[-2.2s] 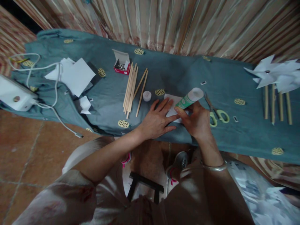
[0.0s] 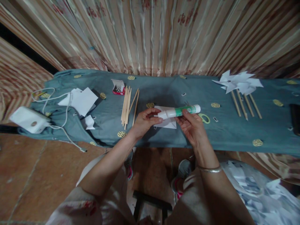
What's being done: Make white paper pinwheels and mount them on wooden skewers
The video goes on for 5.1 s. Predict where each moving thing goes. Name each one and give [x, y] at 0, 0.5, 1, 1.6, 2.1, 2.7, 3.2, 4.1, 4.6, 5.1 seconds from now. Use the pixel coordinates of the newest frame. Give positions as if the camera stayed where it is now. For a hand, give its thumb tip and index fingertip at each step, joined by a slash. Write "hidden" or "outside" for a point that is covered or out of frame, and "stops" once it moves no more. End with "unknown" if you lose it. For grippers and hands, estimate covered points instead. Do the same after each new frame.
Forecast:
green and white glue stick: [184, 111] [181, 113] [172, 116] [112, 103] [117, 104] stops
white glue stick cap: [162, 115] [164, 115] [156, 120] [102, 110] [112, 112] [112, 116] stops
left hand: [164, 121]/[161, 113] [164, 121]/[161, 113] [163, 125]/[162, 117] [110, 109]/[106, 108] [117, 112]/[113, 110] [162, 130]/[163, 124] [165, 126]/[164, 127] [165, 139]/[170, 136] [166, 137]/[170, 135] [167, 137]/[170, 135]
right hand: [183, 110]/[184, 111] [178, 111]/[180, 112] [168, 116]/[168, 116] [175, 120]/[175, 118] [175, 120]/[175, 119] [178, 123]/[175, 119] [181, 128]/[173, 121] [173, 132]/[172, 134] stops

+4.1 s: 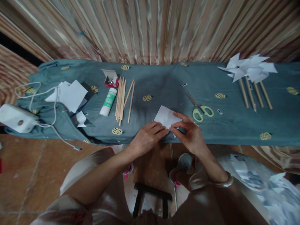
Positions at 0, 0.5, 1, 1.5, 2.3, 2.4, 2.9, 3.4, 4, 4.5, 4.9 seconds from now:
white paper pinwheel sheet: [167, 119] [167, 119] [167, 118] [167, 118] [167, 118] [166, 118] [167, 119] [161, 118] stops
left hand: [163, 135]/[168, 132] [164, 133]/[168, 131] [165, 133]/[169, 130] [166, 132]/[169, 130] [165, 132]/[169, 130] [164, 133]/[169, 130] [165, 132]/[169, 130] [150, 121]/[156, 119] [164, 131]/[163, 130] [163, 132]/[163, 131] [162, 133]/[162, 133]
right hand: [172, 128]/[170, 130] [170, 126]/[171, 129] [171, 127]/[172, 129] [171, 127]/[171, 128] [172, 129]/[165, 125] [172, 129]/[164, 125] [177, 128]/[168, 121] [178, 127]/[173, 119] [176, 128]/[171, 122] [170, 129]/[162, 121] [168, 129]/[160, 121]

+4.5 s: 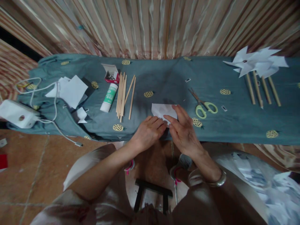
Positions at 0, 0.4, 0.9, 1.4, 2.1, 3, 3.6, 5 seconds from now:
right hand: [172, 126]/[164, 117] [169, 125]/[161, 117] [173, 124]/[165, 114] [174, 129]/[171, 128] [169, 123]/[169, 125] [168, 123]/[169, 124] [171, 126]/[172, 127] [171, 126]/[170, 125]

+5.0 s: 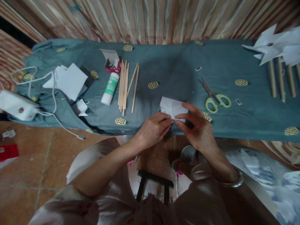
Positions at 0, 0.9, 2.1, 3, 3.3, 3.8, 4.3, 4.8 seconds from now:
left hand: [172, 125]/[175, 122] [171, 125]/[175, 123] [167, 121]/[170, 119] [172, 123]/[170, 123] [174, 128]/[172, 128] [174, 128]/[177, 123] stops
right hand: [178, 121]/[176, 120] [178, 121]/[172, 118] [188, 113]/[181, 102] [190, 124]/[181, 114] [186, 127]/[183, 123] [182, 121]/[180, 121] [179, 119]/[178, 121] [180, 119]/[179, 119]

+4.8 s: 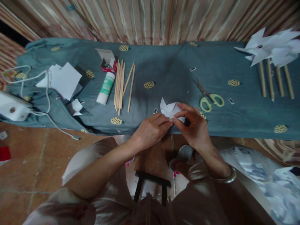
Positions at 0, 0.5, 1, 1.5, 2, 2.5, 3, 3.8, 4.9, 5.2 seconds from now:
left hand: [170, 127]/[173, 124] [169, 127]/[173, 124] [169, 127]/[175, 124] [169, 127]/[174, 125] [169, 127]/[173, 125] [169, 127]/[172, 126] [163, 118]/[164, 118] [169, 127]/[169, 126] [168, 129]/[175, 124] [169, 130]/[173, 127]
right hand: [175, 119]/[174, 118] [175, 119]/[174, 120] [177, 120]/[174, 120] [176, 120]/[172, 120] [177, 124]/[167, 116] [176, 123]/[167, 116] [183, 118]/[179, 107] [187, 128]/[179, 121] [178, 122]/[176, 124] [176, 122]/[176, 121]

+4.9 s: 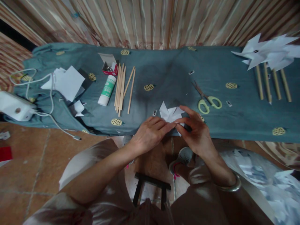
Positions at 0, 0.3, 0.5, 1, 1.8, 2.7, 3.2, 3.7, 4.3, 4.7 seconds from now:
right hand: [177, 124]/[175, 125] [175, 124]/[175, 123] [175, 124]/[176, 124] [175, 125]/[175, 127] [175, 125]/[174, 127] [179, 125]/[169, 120] [175, 126]/[164, 119] [182, 124]/[172, 118] [180, 127]/[170, 117] [177, 126]/[166, 118]

